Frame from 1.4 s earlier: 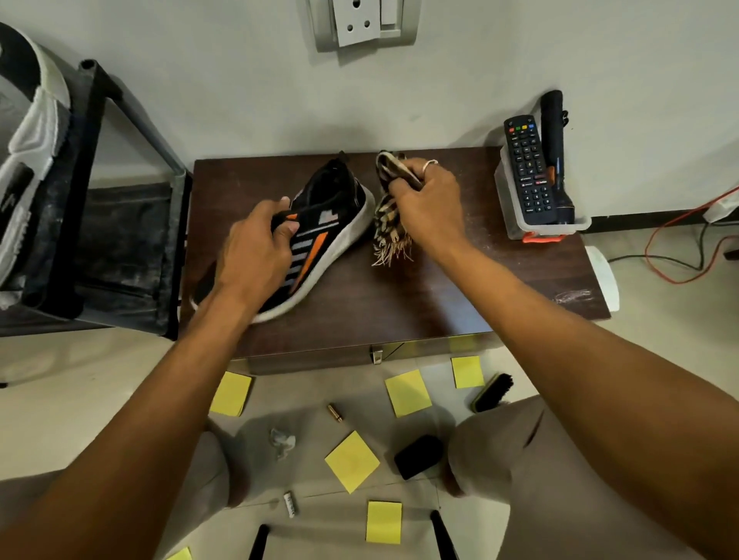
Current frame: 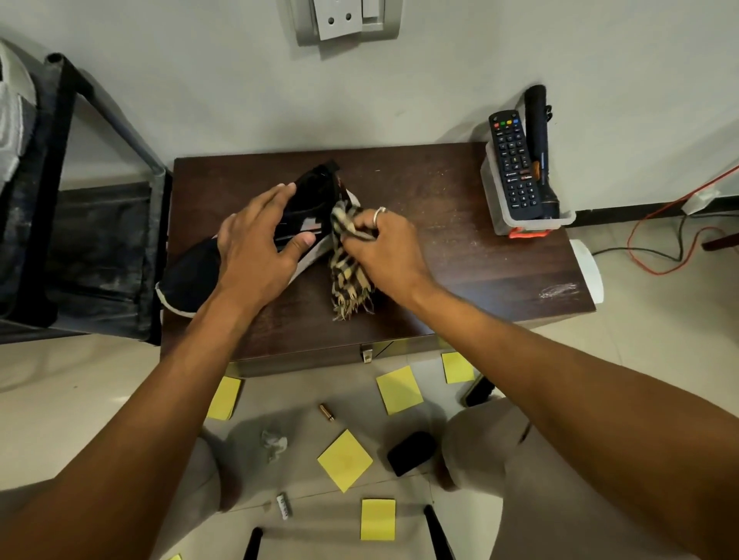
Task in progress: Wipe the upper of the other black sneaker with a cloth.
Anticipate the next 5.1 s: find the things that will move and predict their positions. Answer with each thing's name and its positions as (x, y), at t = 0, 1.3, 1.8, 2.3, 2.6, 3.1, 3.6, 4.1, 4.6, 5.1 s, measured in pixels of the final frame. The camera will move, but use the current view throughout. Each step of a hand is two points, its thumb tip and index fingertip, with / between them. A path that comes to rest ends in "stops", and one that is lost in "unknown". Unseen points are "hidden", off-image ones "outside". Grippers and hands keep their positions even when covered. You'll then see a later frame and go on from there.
checkered fringed cloth: (349, 260) (346, 238) (323, 250) (318, 251) (349, 244) (330, 265) (343, 223) (351, 224) (376, 243) (368, 240)
left hand: (306, 231)/(288, 181) (285, 225)/(281, 176) (281, 244)/(261, 168) (277, 252)/(256, 170) (281, 243)/(258, 170) (281, 242)/(261, 172) (275, 237)/(278, 179) (278, 234)/(285, 176) (277, 233)/(297, 177) (265, 232)/(303, 185)
right hand: (348, 239)/(340, 238) (335, 220)/(331, 196) (312, 228)/(300, 211) (305, 236)/(294, 227) (328, 229)/(319, 216) (316, 248)/(299, 232) (354, 196)/(339, 197) (356, 201)/(347, 207) (359, 213)/(362, 219) (358, 215)/(355, 214)

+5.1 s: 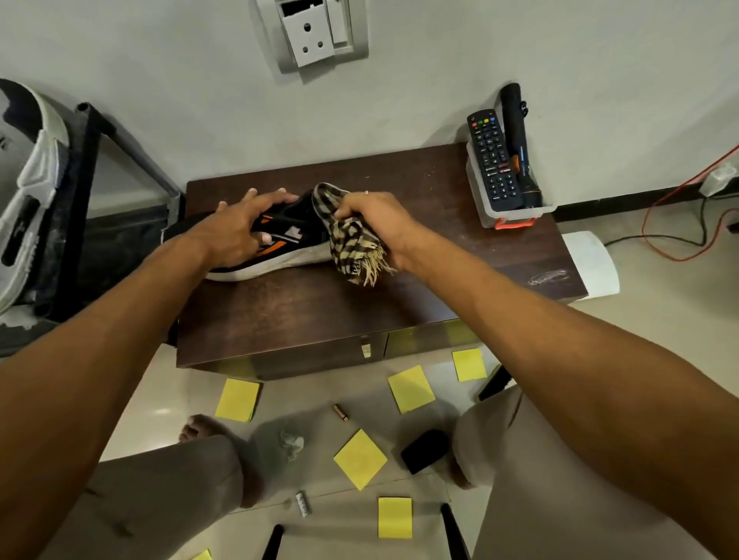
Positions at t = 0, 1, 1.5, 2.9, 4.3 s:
checkered fringed cloth: (352, 239) (312, 268) (306, 271) (322, 309) (308, 317)
left hand: (264, 239)/(295, 195) (245, 207)/(250, 209) (240, 214)/(247, 214) (236, 216)/(260, 216) (238, 217)/(256, 216)
right hand: (342, 217)/(338, 216) (303, 243)/(291, 243) (307, 259)/(273, 267) (313, 292)/(298, 288) (318, 303)/(309, 299)

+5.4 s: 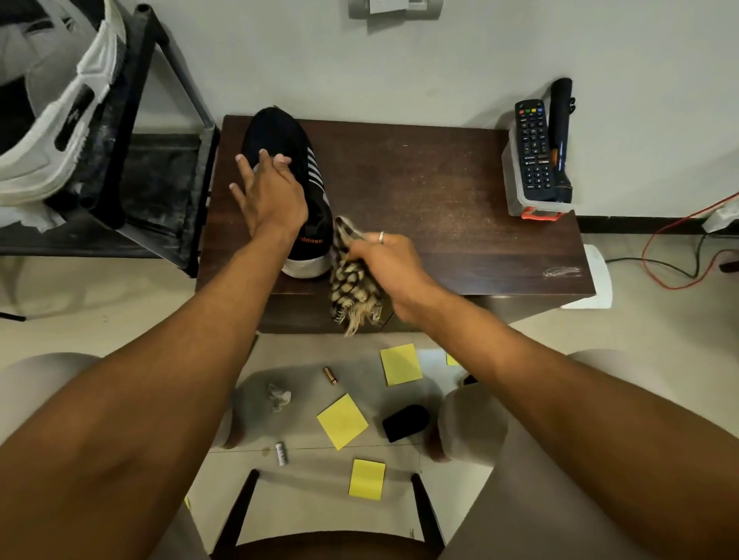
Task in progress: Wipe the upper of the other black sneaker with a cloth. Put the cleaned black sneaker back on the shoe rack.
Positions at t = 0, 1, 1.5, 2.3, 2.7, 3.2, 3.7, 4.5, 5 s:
black sneaker with orange stripe: (292, 193) (296, 195) (303, 206) (298, 201) (299, 206) outside hidden outside outside
checkered fringed cloth: (352, 281) (364, 240) (369, 246) (371, 262) (369, 273) (134, 306) outside outside outside
left hand: (272, 159)/(279, 162) (282, 160)/(289, 162) (295, 170)/(302, 173) (332, 250)/(304, 231) (309, 261)/(279, 229) outside unknown
right hand: (350, 254)/(344, 258) (361, 216)/(338, 207) (361, 217)/(358, 231) (347, 216)/(358, 224) (378, 227)/(366, 226) (60, 166)/(41, 158) unknown

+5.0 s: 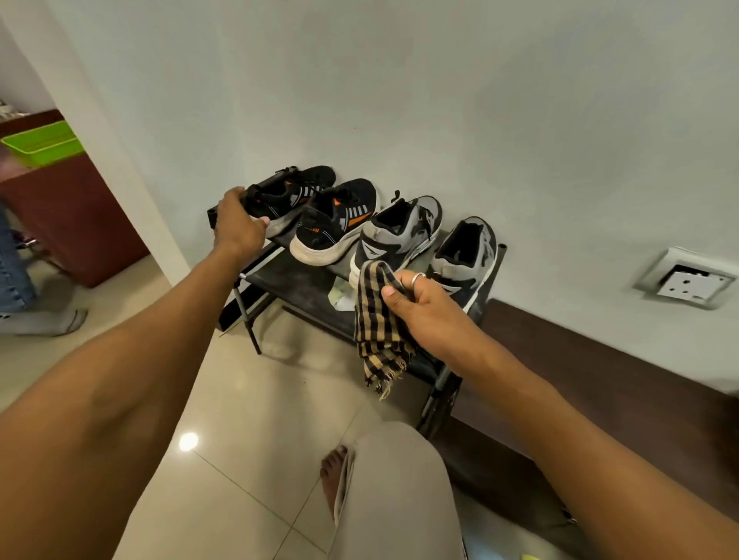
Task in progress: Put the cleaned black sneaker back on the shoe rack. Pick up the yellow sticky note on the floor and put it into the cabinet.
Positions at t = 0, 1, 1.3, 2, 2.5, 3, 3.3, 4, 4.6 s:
checkered fringed cloth: (381, 327) (389, 332) (402, 336) (399, 329) (405, 333) stops
brown cabinet door: (502, 473) (502, 473) (502, 473) (502, 473) (502, 473) (502, 473) (481, 466) (494, 494) (435, 518)
left hand: (265, 221)/(241, 193) (271, 351)/(258, 342) (314, 352)/(306, 338) (365, 362)/(368, 353) (470, 407)/(475, 410) (610, 540)/(603, 532) (598, 546)/(574, 529) (606, 533)/outside (462, 556)/(446, 525)
right hand: (385, 286)/(372, 293) (395, 314)/(399, 321) (407, 328)/(418, 325) (406, 335)/(411, 329) (505, 417)/(492, 403) (652, 546)/(638, 518) (655, 534)/(643, 504) (601, 540)/(594, 519) outside/(560, 534)

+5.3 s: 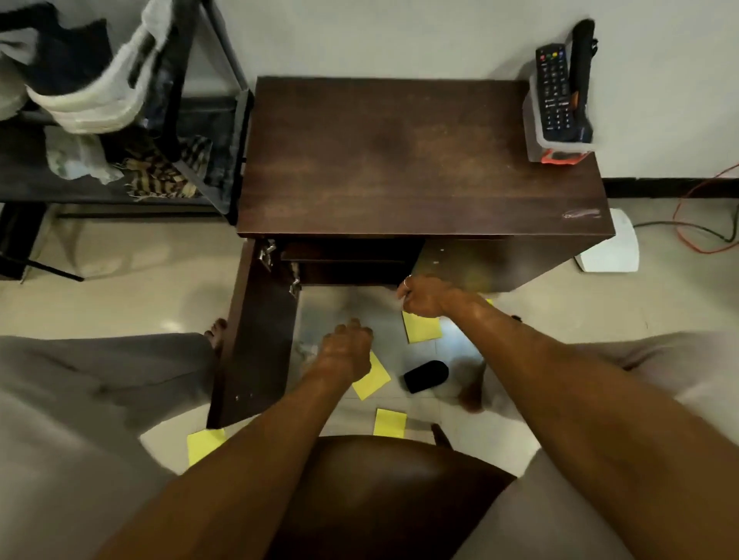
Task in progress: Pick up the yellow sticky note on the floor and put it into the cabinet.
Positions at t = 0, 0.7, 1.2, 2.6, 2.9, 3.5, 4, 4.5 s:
yellow sticky note: (371, 376) (371, 369) (374, 367) (368, 312) (365, 311) (358, 294) (351, 279) (318, 258)
yellow sticky note: (421, 326) (413, 323) (414, 332) (374, 302) (368, 305) (358, 291) (351, 278) (318, 258)
left hand: (359, 356)/(365, 334) (374, 386)/(364, 353) (369, 365)/(364, 357) (349, 303)/(353, 295) (341, 303)/(347, 292) (341, 307)/(336, 288) (330, 307)/(331, 301) (308, 278)/(302, 267)
right hand: (408, 304)/(400, 301) (421, 336)/(414, 313) (412, 325)/(415, 314) (390, 298)/(397, 280) (385, 301)/(390, 275) (378, 278)/(379, 277) (376, 268)/(375, 263) (336, 264)/(338, 256)

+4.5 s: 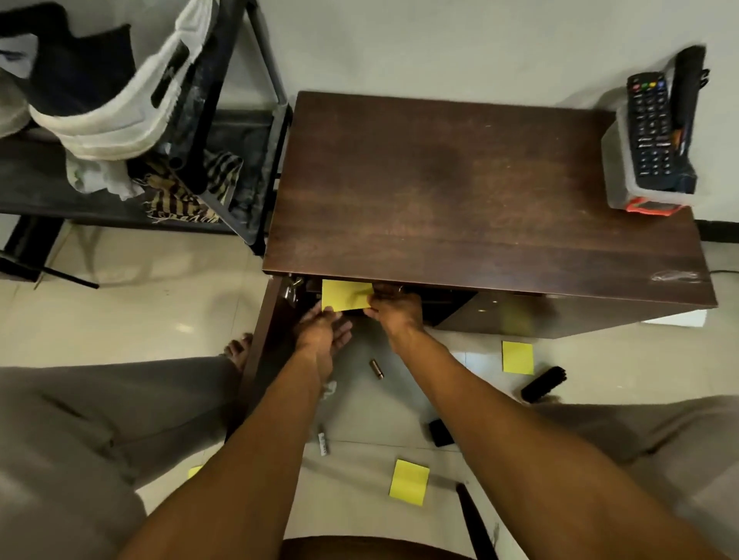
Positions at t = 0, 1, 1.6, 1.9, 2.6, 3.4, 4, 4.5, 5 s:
yellow sticky note: (409, 481) (409, 481) (409, 481) (409, 481) (416, 472) (396, 394) (406, 353) (412, 365) (427, 353)
yellow sticky note: (517, 357) (517, 357) (517, 357) (517, 357) (516, 352) (455, 364) (425, 355) (415, 367) (429, 354)
left hand: (335, 316)/(329, 303) (329, 298)/(328, 294) (424, 432)/(426, 421) (417, 470)/(415, 443) (398, 498)/(403, 472) (391, 401)/(383, 388) (384, 357)/(407, 357) (397, 357)/(411, 343) (400, 381)/(405, 379)
right hand: (368, 302)/(370, 293) (375, 312)/(374, 303) (476, 376)/(469, 364) (498, 375)/(488, 368) (493, 352)/(519, 360) (446, 363)/(461, 369) (417, 366)/(435, 342) (436, 356)/(428, 348) (449, 347)/(443, 330)

